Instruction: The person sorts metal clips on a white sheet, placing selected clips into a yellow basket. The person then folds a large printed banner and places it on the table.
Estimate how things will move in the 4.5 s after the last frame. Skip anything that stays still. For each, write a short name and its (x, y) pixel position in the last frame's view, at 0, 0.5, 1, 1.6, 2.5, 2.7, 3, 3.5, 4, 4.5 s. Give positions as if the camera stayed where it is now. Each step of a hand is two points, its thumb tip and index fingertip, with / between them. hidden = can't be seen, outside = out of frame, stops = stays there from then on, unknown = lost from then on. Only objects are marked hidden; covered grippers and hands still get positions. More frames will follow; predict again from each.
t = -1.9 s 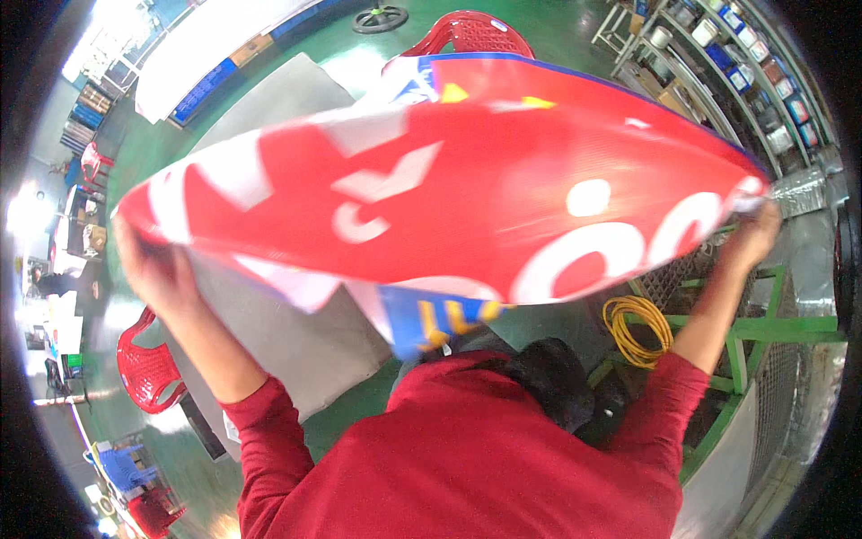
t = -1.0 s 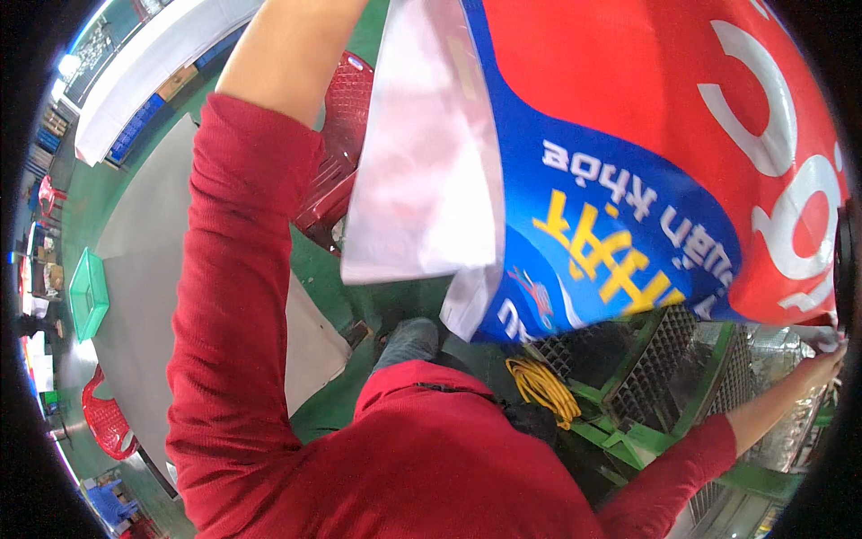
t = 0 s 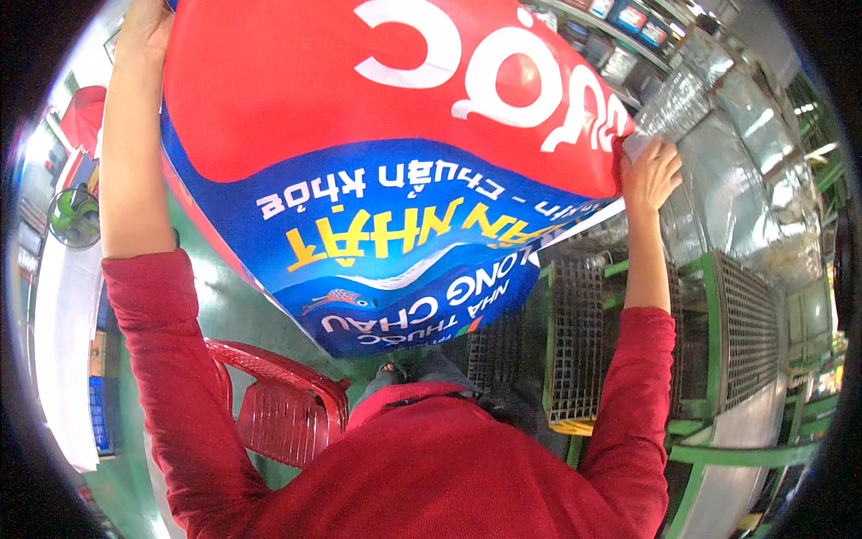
large red and blue printed banner: (397, 162) (432, 164) (424, 126) (143, 123) (140, 237) (218, 281) (202, 256) (54, 182) (101, 278) (110, 305)
left hand: outside (127, 24)/(130, 33) (51, 362)/(60, 364) unknown
right hand: (628, 154)/(656, 138) (580, 122)/(572, 118) (530, 26)/(527, 39) outside (245, 66)/(244, 70) (319, 112)/(323, 112) (254, 75)/(259, 84) (204, 25)/(195, 40) (185, 10)/(182, 30) (150, 31)/(147, 46)

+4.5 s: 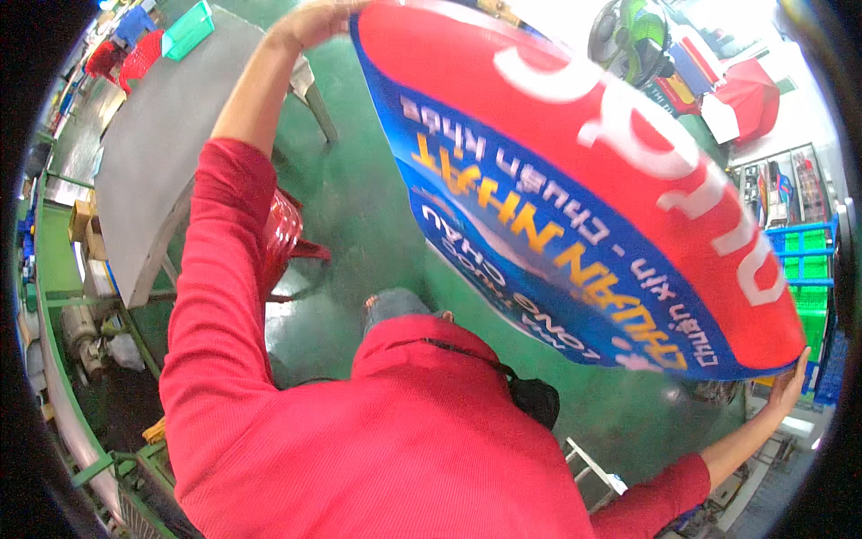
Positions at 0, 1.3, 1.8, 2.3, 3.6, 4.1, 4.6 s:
large red and blue printed banner: (572, 195) (510, 175) (588, 209) hidden (702, 115) (757, 168) (673, 141)
left hand: outside outside outside (694, 134)/(696, 100) outside (720, 9)/(723, 9) (593, 66)/(599, 74)

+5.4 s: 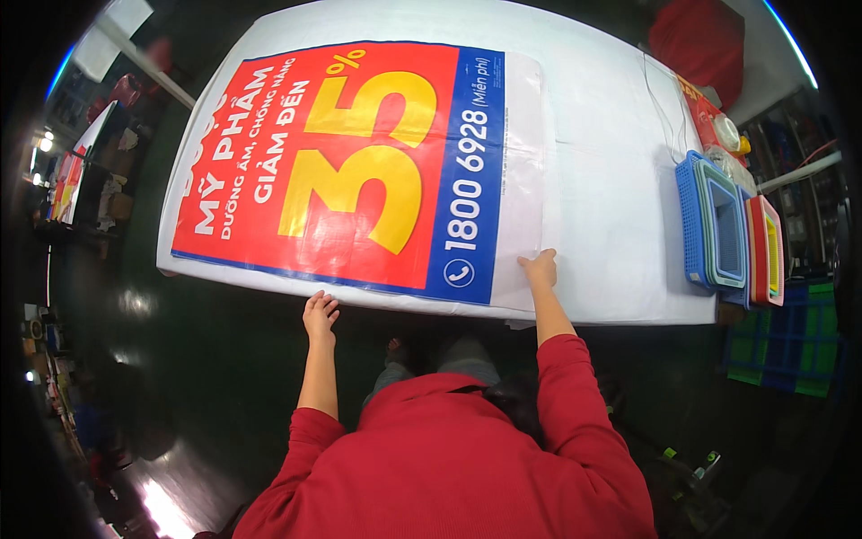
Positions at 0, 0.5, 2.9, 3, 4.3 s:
large red and blue printed banner: (357, 168) (388, 159) (293, 151) (283, 148) (253, 165)
left hand: (321, 294)/(322, 289) (370, 255)/(374, 247) (386, 236)/(397, 215) (381, 228)/(391, 208) (214, 160)/(213, 159)
right hand: (524, 258)/(539, 254) (519, 240)/(524, 233) (432, 44)/(433, 60) (388, 24)/(391, 41) (289, 170)/(296, 166)

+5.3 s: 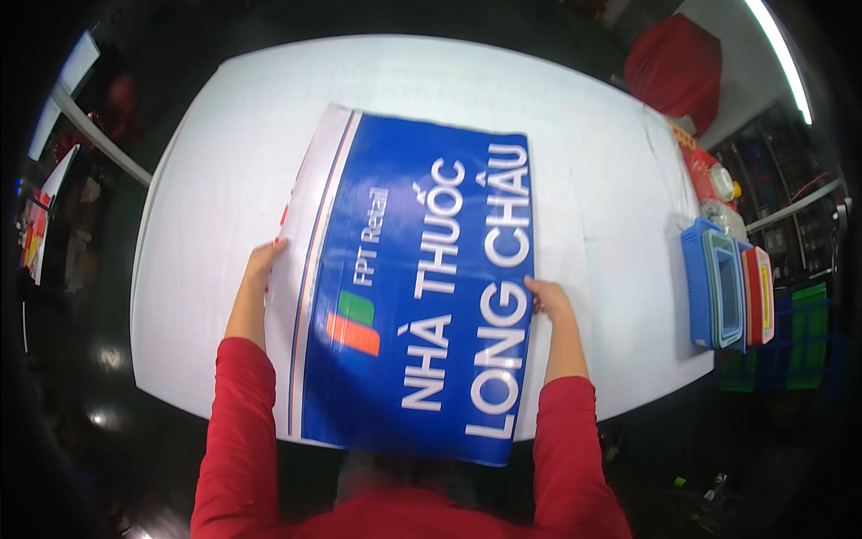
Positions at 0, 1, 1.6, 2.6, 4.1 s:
large red and blue printed banner: (404, 276) (439, 306) (442, 306) (377, 317) (385, 300)
left hand: (286, 242)/(287, 247) (299, 367)/(304, 366) (452, 408)/(448, 376) (458, 412)/(452, 394) (360, 347)/(332, 330)
right hand: (524, 279)/(525, 290) (558, 380)/(556, 381) (555, 339)/(552, 352) (332, 361)/(343, 328) (446, 350)/(455, 341)

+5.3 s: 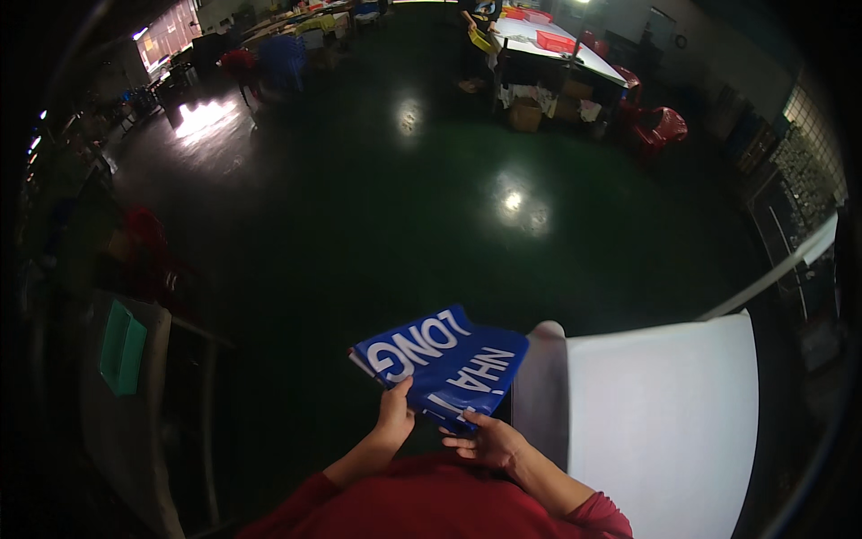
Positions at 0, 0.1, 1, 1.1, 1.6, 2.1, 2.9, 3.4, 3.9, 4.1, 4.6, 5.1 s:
large red and blue printed banner: (442, 361) (437, 387) (559, 197) (563, 207) (593, 206) (705, 226) (770, 350) (783, 424) hidden hidden hidden hidden
left hand: (410, 378)/(412, 371) (404, 396)/(405, 388) (532, 195)/(531, 203) (540, 208)/(538, 215) (572, 206)/(566, 206) (687, 236)/(686, 236) (755, 339)/(753, 340) (771, 417)/(770, 416) unknown
right hand: (467, 415)/(453, 416) (468, 416)/(459, 419) (583, 243)/(590, 245) (606, 278)/(609, 283) (660, 312)/(658, 315) (720, 311)/(717, 315) (741, 419)/(737, 421) (746, 461)/(744, 462) unknown

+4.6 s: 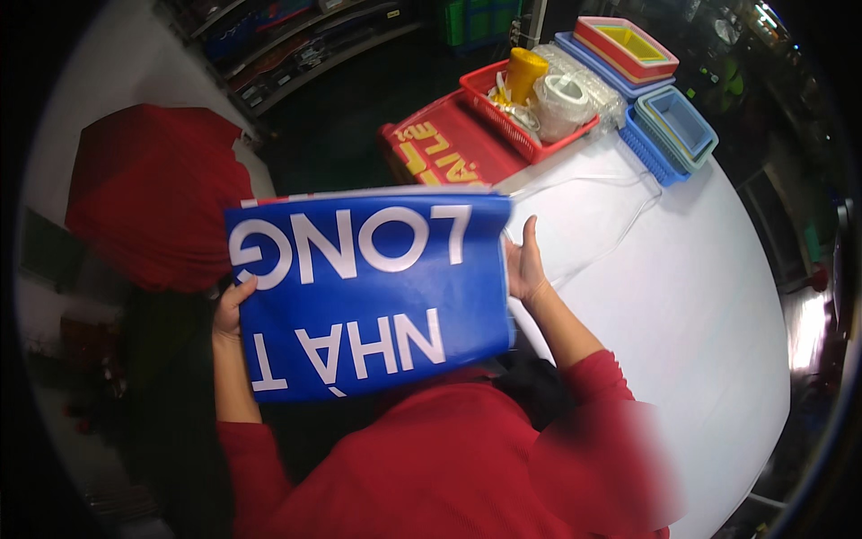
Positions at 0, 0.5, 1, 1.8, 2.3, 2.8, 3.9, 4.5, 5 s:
large red and blue printed banner: (370, 294) (410, 311) (409, 433) (426, 362) (426, 362) hidden hidden hidden hidden
bottle-shaped metal wire frame: (590, 218) (590, 218) (590, 218) (607, 344) (581, 273) hidden hidden hidden hidden
left hand: (254, 278)/(268, 261) (301, 258)/(314, 242) (311, 398)/(292, 375) (538, 465)/(549, 458) (542, 417)/(564, 392) (745, 515)/(760, 509) (733, 530)/(732, 527) (749, 503)/(747, 500) (779, 481)/(777, 480)
right hand: (532, 218)/(474, 229) (539, 334)/(542, 304) (521, 419)/(537, 405) outside outside outside unknown

